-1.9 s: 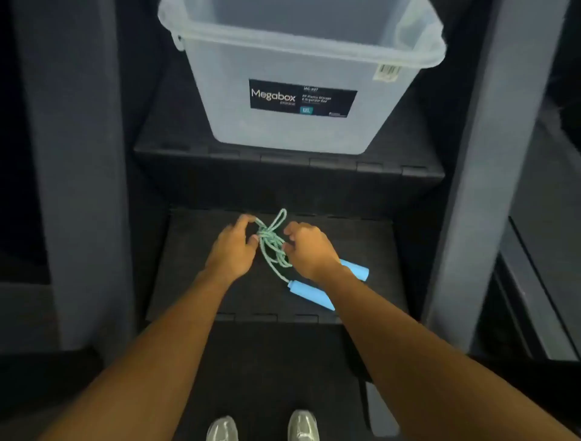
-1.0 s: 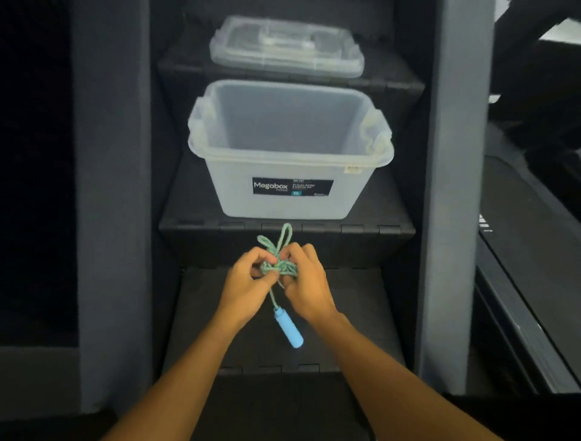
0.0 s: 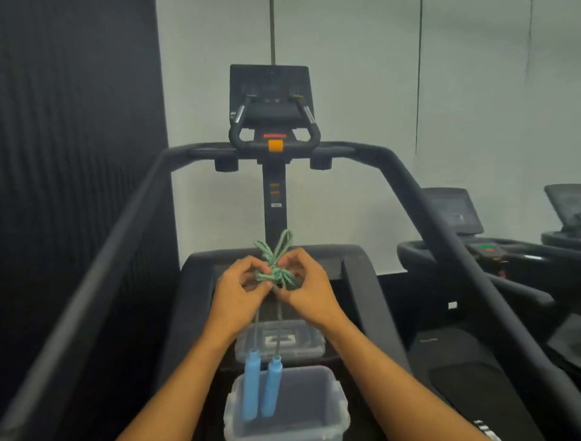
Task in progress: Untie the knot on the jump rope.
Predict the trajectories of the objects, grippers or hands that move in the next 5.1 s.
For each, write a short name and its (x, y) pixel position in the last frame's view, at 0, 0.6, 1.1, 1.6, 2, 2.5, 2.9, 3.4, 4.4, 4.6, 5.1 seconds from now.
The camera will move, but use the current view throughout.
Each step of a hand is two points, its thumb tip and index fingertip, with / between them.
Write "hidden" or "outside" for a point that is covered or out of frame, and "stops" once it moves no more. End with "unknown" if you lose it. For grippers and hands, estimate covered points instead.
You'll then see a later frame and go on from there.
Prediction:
green jump rope with blue handles: (275, 275) (273, 242) (279, 242) (279, 240) (289, 241) (277, 234) (276, 235) (280, 231) (280, 226) (282, 228) (282, 233)
left hand: (267, 285)/(269, 274) (272, 259)/(264, 254) (270, 249)/(264, 241) (251, 253)/(236, 230) (289, 254)/(278, 250) (269, 245)/(265, 246) (265, 244)/(261, 241) (267, 239)/(261, 236) (273, 240)/(271, 240) (277, 241)/(271, 240) (269, 235)/(271, 226)
right hand: (274, 287)/(280, 269) (286, 245)/(285, 232) (291, 242)/(292, 223) (287, 229)/(292, 221) (273, 219)/(284, 222) (298, 235)/(295, 235) (281, 246)/(285, 241) (290, 244)/(293, 240) (321, 248)/(326, 234) (292, 236)/(298, 206) (291, 232)/(290, 228)

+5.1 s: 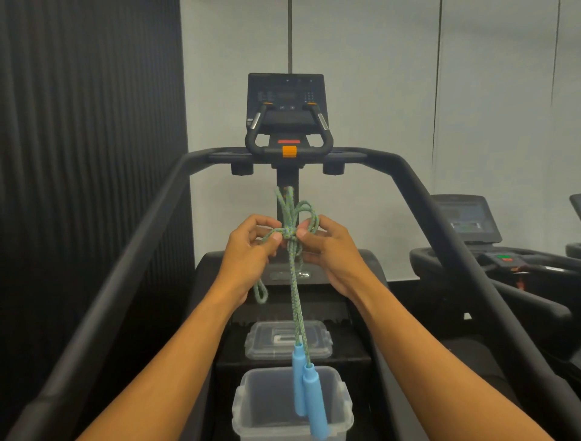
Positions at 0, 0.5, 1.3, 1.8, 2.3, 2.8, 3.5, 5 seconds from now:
green jump rope with blue handles: (290, 235) (286, 233) (285, 244) (288, 244) (289, 233) (285, 233) (291, 239) (303, 233)
left hand: (278, 236)/(280, 228) (270, 231)/(268, 226) (276, 241)/(278, 243) (280, 240)/(281, 245) (276, 234)/(283, 226) (276, 235)/(276, 234) (278, 231)/(277, 235) (287, 224)/(294, 231)
right hand: (298, 234)/(297, 230) (293, 234)/(287, 223) (288, 251)/(283, 244) (285, 253)/(289, 245) (293, 238)/(296, 234) (295, 238)/(297, 233) (305, 245)/(300, 240) (308, 236)/(301, 237)

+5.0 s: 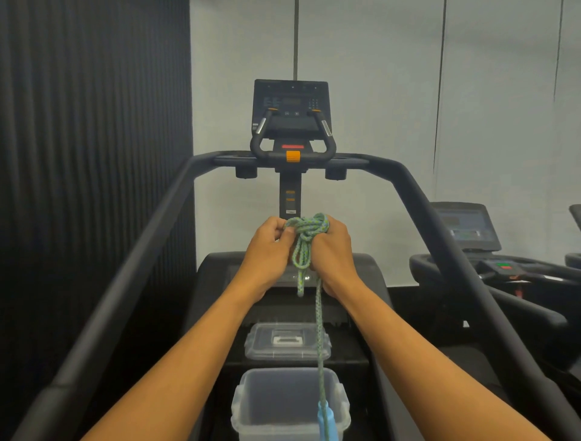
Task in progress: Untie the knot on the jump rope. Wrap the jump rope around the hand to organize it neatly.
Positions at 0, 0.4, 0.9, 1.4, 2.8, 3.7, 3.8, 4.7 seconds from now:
green jump rope with blue handles: (306, 235) (309, 230) (309, 208) (319, 232) (302, 249) (292, 250) (289, 251) (279, 282)
left hand: (291, 225)/(298, 232) (299, 227)/(303, 228) (306, 323)/(305, 345) (279, 247)/(284, 232) (309, 227)/(303, 219) (264, 221)/(267, 232) (264, 218)/(266, 232) (274, 211)/(287, 211)
right hand: (310, 238)/(304, 238) (317, 234)/(301, 227) (320, 210)/(304, 203) (340, 230)/(333, 225) (314, 232)/(305, 235) (342, 241)/(356, 231) (344, 242)/(357, 234) (325, 261)/(317, 250)

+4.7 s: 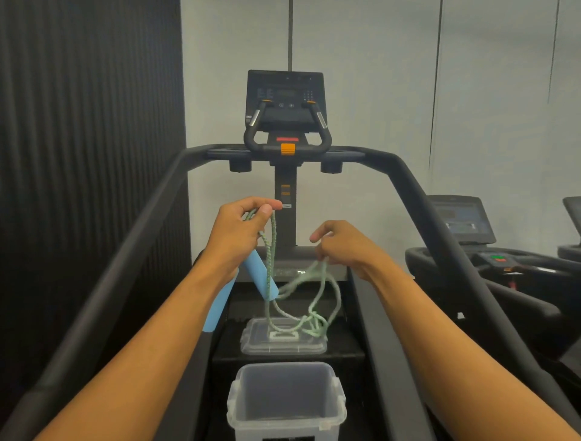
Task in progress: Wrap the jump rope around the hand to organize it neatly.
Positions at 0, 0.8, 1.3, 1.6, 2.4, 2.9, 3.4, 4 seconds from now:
green jump rope with blue handles: (272, 277) (262, 260) (286, 287) (313, 293) (311, 308) (330, 346) (336, 357) (320, 318)
left hand: (266, 204)/(280, 204) (262, 202)/(278, 199) (255, 205)/(272, 197) (252, 214)/(269, 208) (276, 285)/(272, 302) (260, 257)/(262, 279) (269, 240)/(270, 261) (291, 251)/(308, 249)
right hand: (320, 255)/(312, 245) (287, 222)/(288, 234) (271, 280)/(292, 280) (293, 249)/(284, 261) (291, 214)/(292, 235) (306, 253)/(308, 270) (311, 233)/(302, 248) (299, 225)/(292, 239)

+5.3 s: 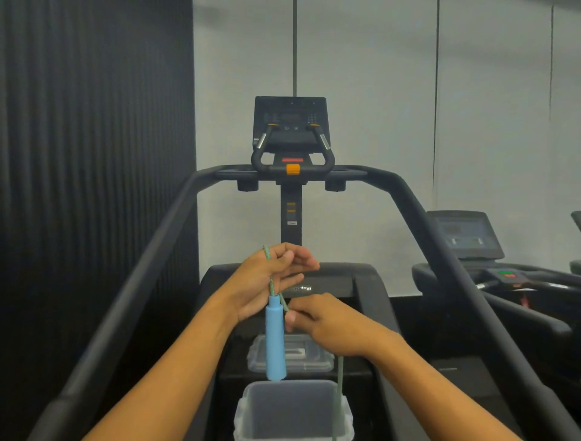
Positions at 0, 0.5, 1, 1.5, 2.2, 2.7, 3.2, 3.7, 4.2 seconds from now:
green jump rope with blue handles: (275, 300) (280, 317) (282, 319) (285, 300) (292, 299) (287, 270) (268, 260) (264, 281) (278, 290)
left hand: (293, 254)/(310, 259) (279, 255)/(323, 285) (319, 306)/(329, 310) (304, 332)/(333, 325) (322, 327)/(340, 322) (326, 287)/(343, 261) (285, 291)/(313, 242) (294, 298)/(310, 274) (305, 318)/(320, 302)
right hand: (285, 314)/(293, 332) (285, 275)/(288, 286) (281, 261)/(283, 273) (283, 264)/(285, 278) (296, 273)/(297, 286) (288, 257)/(296, 253) (284, 297)/(286, 316) (285, 298)/(275, 296) (278, 256)/(281, 268)

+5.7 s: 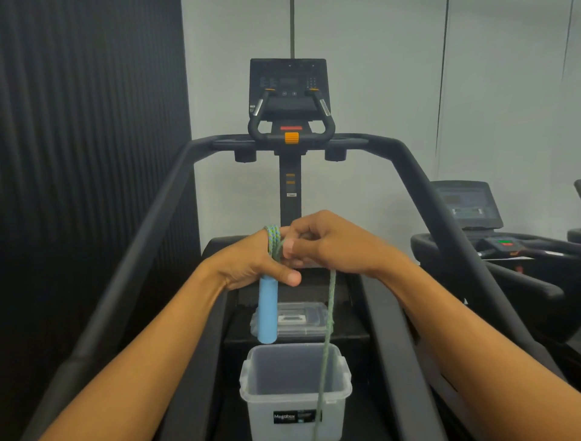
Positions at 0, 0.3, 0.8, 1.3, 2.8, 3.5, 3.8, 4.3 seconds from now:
green jump rope with blue handles: (273, 246) (279, 250) (288, 249) (277, 233) (283, 251) (282, 238) (280, 241) (267, 245)
left hand: (297, 285)/(316, 250) (302, 278)/(314, 270) (317, 286)/(351, 253) (313, 265)/(338, 216) (305, 281)/(338, 261) (322, 255)/(342, 229) (266, 185)/(335, 224) (246, 192)/(311, 226)
right hand: (283, 243)/(291, 257) (277, 225)/(289, 234) (284, 214)/(295, 230) (295, 259)/(295, 259) (289, 230)/(292, 237) (297, 224)/(289, 233) (299, 253)/(294, 264) (286, 280)/(288, 297)

